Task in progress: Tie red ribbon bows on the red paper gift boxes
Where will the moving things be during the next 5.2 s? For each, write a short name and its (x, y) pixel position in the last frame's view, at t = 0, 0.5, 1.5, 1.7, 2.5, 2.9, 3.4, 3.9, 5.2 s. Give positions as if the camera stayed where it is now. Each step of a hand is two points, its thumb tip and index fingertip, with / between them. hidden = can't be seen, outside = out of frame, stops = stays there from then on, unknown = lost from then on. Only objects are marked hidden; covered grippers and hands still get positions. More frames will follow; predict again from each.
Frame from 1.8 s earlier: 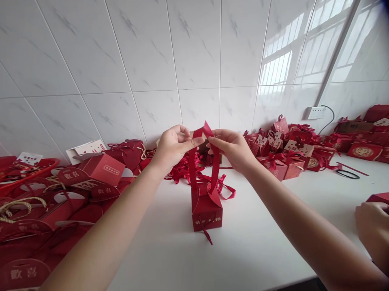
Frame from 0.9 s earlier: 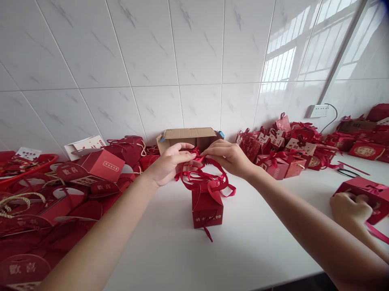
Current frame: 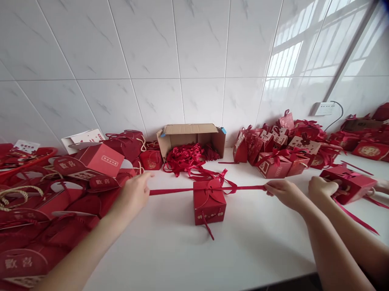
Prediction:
left hand: (146, 188)/(156, 178) (202, 195)/(199, 186) (199, 194)/(184, 199) (196, 196)/(182, 200) (189, 194)/(188, 200) (195, 200)/(181, 201) (202, 207)/(194, 180) (193, 192)/(190, 179) (195, 192)/(194, 188)
right hand: (263, 185)/(266, 195) (219, 182)/(211, 176) (220, 194)/(230, 203) (221, 195)/(232, 204) (219, 189)/(227, 199) (219, 184)/(223, 194) (227, 218)/(216, 174) (229, 197)/(218, 175) (222, 192)/(229, 202)

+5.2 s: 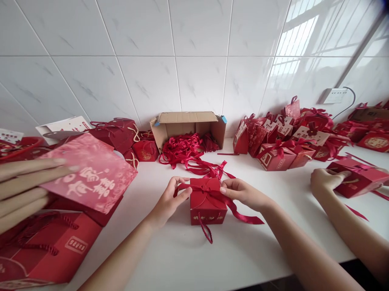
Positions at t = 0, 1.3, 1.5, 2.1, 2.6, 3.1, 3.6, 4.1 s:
red satin ribbon: (207, 188) (221, 182) (219, 180) (212, 183) (204, 184) (200, 186) (208, 175) (207, 180)
left hand: (191, 187)/(190, 183) (199, 195)/(193, 169) (211, 191)/(204, 159) (205, 175)/(197, 156) (194, 187)/(190, 191) (197, 184)/(185, 199) (217, 149)/(223, 153) (201, 184)/(200, 184)
right hand: (221, 189)/(228, 198) (232, 179)/(233, 192) (227, 175)/(225, 191) (210, 186)/(205, 184) (208, 185)/(205, 193) (206, 187)/(203, 187) (203, 190)/(209, 201) (205, 184)/(207, 198)

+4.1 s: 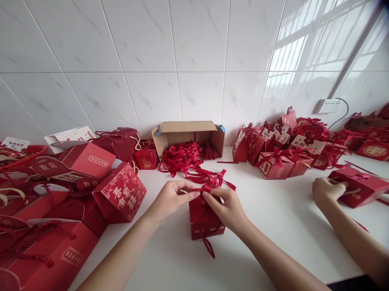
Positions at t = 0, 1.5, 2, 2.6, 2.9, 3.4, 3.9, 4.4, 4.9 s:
red hexagonal gift box: (206, 217) (206, 217) (206, 217) (201, 224) stops
red satin ribbon: (205, 189) (202, 195) (203, 190) (207, 199) (205, 202) (203, 205) (203, 201) (203, 201) (204, 197)
left hand: (200, 193)/(199, 193) (193, 199)/(196, 200) (199, 191)/(193, 187) (200, 198)/(203, 198) (199, 199)/(203, 200) (195, 199)/(201, 202) (202, 201)/(200, 206) (200, 194)/(192, 203) (200, 193)/(192, 200)
right hand: (204, 193)/(206, 207) (210, 197)/(202, 198) (203, 195)/(202, 204) (218, 203)/(211, 196) (213, 202)/(211, 199) (212, 200)/(194, 206) (209, 205)/(193, 212) stops

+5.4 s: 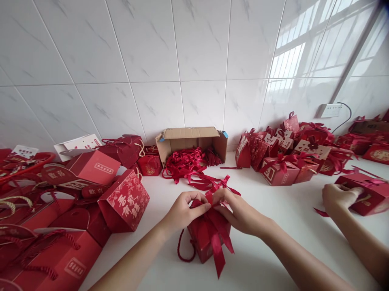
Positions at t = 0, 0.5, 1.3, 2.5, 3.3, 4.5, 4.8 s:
red hexagonal gift box: (208, 234) (210, 235) (212, 233) (211, 234) (211, 239) (280, 190) (293, 194)
red satin ribbon: (211, 205) (212, 204) (213, 208) (211, 212) (212, 220) (281, 173) (293, 180)
left hand: (211, 203)/(208, 209) (211, 206)/(204, 211) (215, 207)/(205, 211) (213, 215)/(206, 211) (216, 218)/(207, 219) (145, 186)/(139, 184) (127, 191)/(108, 181)
right hand: (219, 207)/(211, 206) (220, 200)/(218, 199) (222, 202)/(225, 207) (226, 204)/(228, 210) (231, 208)/(235, 215) (275, 195)/(296, 165) (232, 191)/(230, 179)

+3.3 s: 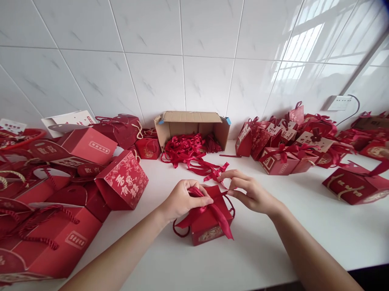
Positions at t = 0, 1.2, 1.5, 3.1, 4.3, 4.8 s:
red hexagonal gift box: (209, 220) (278, 178) (291, 184) stops
red satin ribbon: (210, 202) (282, 161) (293, 169) stops
red floral paper gift box: (123, 181) (123, 181) (126, 181) (122, 233) (167, 203) (179, 202)
white printed paper tag: hidden hidden hidden (173, 176) (247, 131) (247, 144)
left hand: (214, 201)/(205, 201) (142, 167)/(136, 164) (123, 171)/(102, 160) (97, 189)/(111, 187) (151, 176)/(149, 178) (167, 183)/(164, 184)
right hand: (230, 193)/(234, 199) (273, 182)/(298, 155) (231, 177)/(229, 166) (180, 184)/(176, 177) (249, 137)/(254, 134) (223, 160)/(220, 158)

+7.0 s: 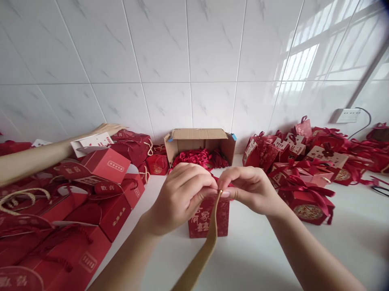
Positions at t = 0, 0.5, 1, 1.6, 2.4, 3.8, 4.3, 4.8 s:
red floral paper gift box: (208, 215) (208, 219) (208, 217) (209, 222) (213, 221) stops
tan leather handle strap: (210, 238) (216, 266) (187, 258) (190, 246) (183, 211) (189, 230) (186, 234) (186, 238)
left hand: (214, 189)/(214, 193) (194, 196)/(188, 176) (202, 202)/(200, 190) (202, 205)/(202, 205) (184, 210)/(191, 212) (201, 231)/(205, 226) (199, 229)/(203, 229) (199, 238)/(205, 232)
right hand: (222, 196)/(220, 192) (235, 215)/(238, 217) (211, 217)/(212, 217) (215, 211)/(214, 211) (221, 222)/(231, 221) (216, 233)/(222, 239) (214, 236)/(220, 242) (214, 239)/(220, 242)

